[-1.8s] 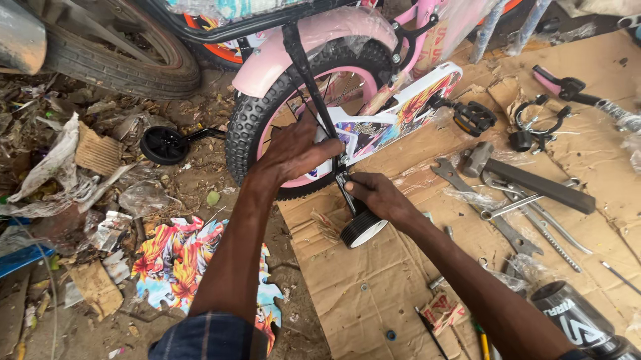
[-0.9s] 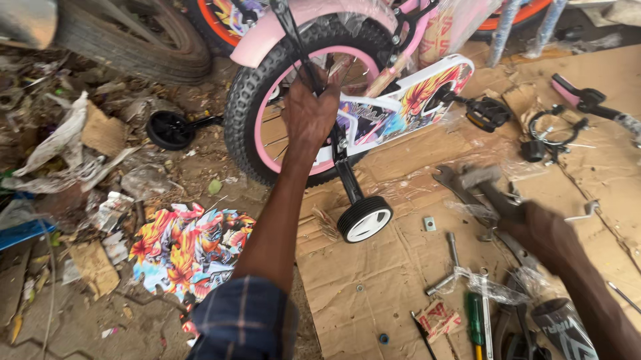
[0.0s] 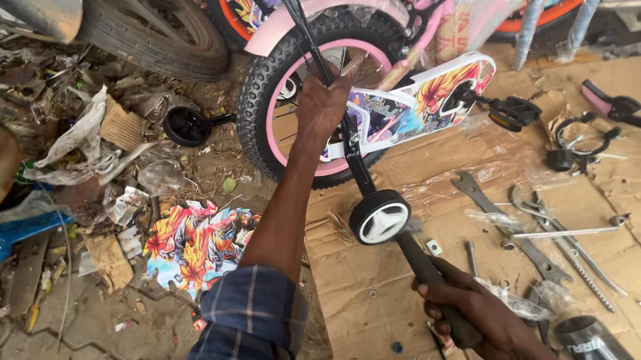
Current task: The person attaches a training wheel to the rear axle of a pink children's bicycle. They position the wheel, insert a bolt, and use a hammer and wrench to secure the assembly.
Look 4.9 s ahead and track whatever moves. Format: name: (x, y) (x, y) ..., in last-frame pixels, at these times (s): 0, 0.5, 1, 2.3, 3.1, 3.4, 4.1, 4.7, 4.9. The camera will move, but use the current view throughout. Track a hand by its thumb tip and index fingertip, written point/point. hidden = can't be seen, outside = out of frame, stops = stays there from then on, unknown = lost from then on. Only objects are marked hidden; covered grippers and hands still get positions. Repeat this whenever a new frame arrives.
hammer with black handle: (426, 272) (438, 288) stops
long silver socket wrench: (561, 233) (561, 233) (561, 233) (582, 231) (440, 137) (435, 119) (406, 180) (394, 169) (418, 134)
training wheel with white hub and black bracket: (379, 214) (379, 214) (363, 225) (382, 219) stops
pink children's bicycle: (379, 72) (377, 79) (376, 83) (385, 89) (378, 95) (377, 92) stops
left hand: (348, 76)/(336, 78) (355, 89)/(337, 84) (370, 150)/(346, 85) (349, 161)/(329, 104) (346, 165)/(333, 113) (346, 161)/(330, 113) (351, 163)/(329, 102) stops
right hand: (418, 288)/(415, 279) (441, 268)/(445, 248) (348, 191)/(362, 168) (526, 234)/(529, 221) (401, 169)/(387, 165) (398, 164)/(376, 157) (377, 176)/(377, 177) (370, 170)/(371, 173) (384, 162)/(380, 159)

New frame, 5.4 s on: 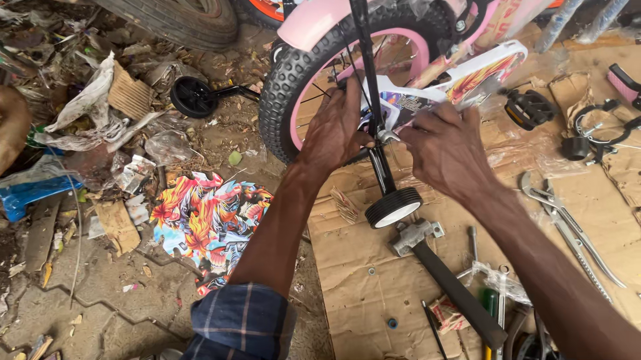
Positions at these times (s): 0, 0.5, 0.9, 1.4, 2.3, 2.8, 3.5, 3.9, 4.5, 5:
long silver socket wrench: (463, 108) (431, 148) (413, 153) (468, 103) (414, 151) (439, 123) (416, 142) (436, 97) (441, 94) (410, 162)
pink children's bicycle: (406, 60) (404, 68) (405, 84) (405, 86) (406, 68) (409, 72) (403, 74) (399, 87) (401, 85) (406, 76)
left hand: (367, 145)/(356, 77) (368, 137)/(355, 73) (373, 143)/(359, 75) (369, 134)/(361, 72) (367, 139)/(360, 73) (371, 135)/(360, 71) (370, 138)/(360, 75) (371, 127)/(365, 79) (369, 135)/(362, 71) (370, 135)/(362, 75)
right hand: (419, 151)/(409, 140) (400, 160)/(397, 152) (393, 152)/(389, 155) (410, 143)/(403, 140) (389, 149)/(388, 154) (402, 143)/(400, 136) (391, 142)/(390, 137) (423, 141)/(412, 138) (418, 125)/(408, 124) (390, 159)/(387, 164)

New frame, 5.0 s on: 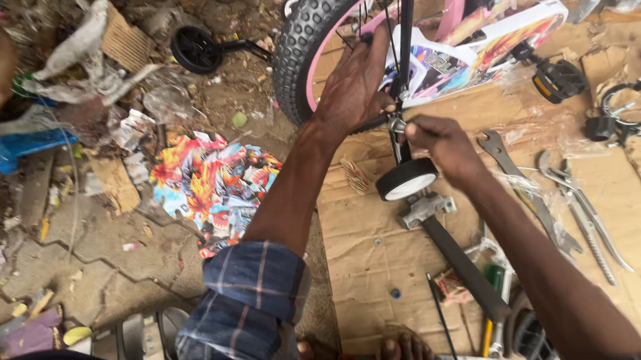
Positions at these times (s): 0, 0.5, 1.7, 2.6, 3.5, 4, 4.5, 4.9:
long silver socket wrench: (426, 132) (471, 44) (464, 67) (450, 105) (435, 112) (439, 107) (498, 42) (436, 115)
pink children's bicycle: (433, 32) (430, 29) (423, 56) (439, 33) (437, 22) (437, 19) (440, 18) (439, 11)
right hand: (405, 128)/(401, 134) (432, 104)/(421, 99) (446, 105)/(436, 102) (416, 106)/(416, 97) (414, 113)/(412, 118) (418, 104)/(417, 92) (444, 102)/(431, 95) (411, 114)/(409, 115)

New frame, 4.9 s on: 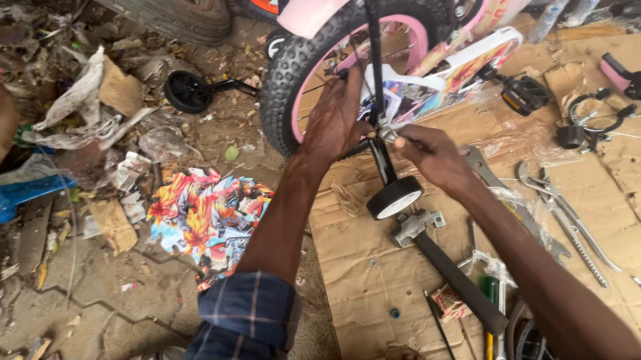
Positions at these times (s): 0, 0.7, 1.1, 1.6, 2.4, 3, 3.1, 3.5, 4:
long silver socket wrench: (416, 143) (409, 146) (465, 105) (439, 70) (406, 151) (410, 158) (453, 121) (458, 82) (452, 110)
training wheel with white hub and black bracket: (394, 195) (391, 201) (395, 197) (397, 195) (383, 202) stops
left hand: (369, 131)/(359, 65) (381, 133)/(362, 64) (369, 135)/(360, 74) (369, 134)/(360, 65) (384, 31)/(305, 3) (380, 4)/outside (381, 19)/outside (386, 13)/outside (382, 13)/outside
right hand: (393, 143)/(391, 144) (391, 143)/(389, 147) (404, 143)/(396, 136) (410, 127)/(403, 122) (385, 144)/(381, 156) (382, 153)/(380, 156) (393, 160)/(388, 154) (403, 148)/(396, 140) (390, 142)/(391, 146)

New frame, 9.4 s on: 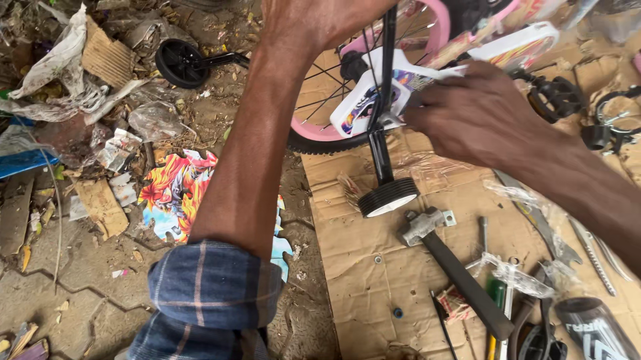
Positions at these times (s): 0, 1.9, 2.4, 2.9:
long silver socket wrench: (479, 70) (491, 79) (464, 97) (427, 162)
right hand: (427, 123)/(421, 124) (431, 128)/(412, 123) (401, 128)/(413, 123) (401, 159)/(420, 172)

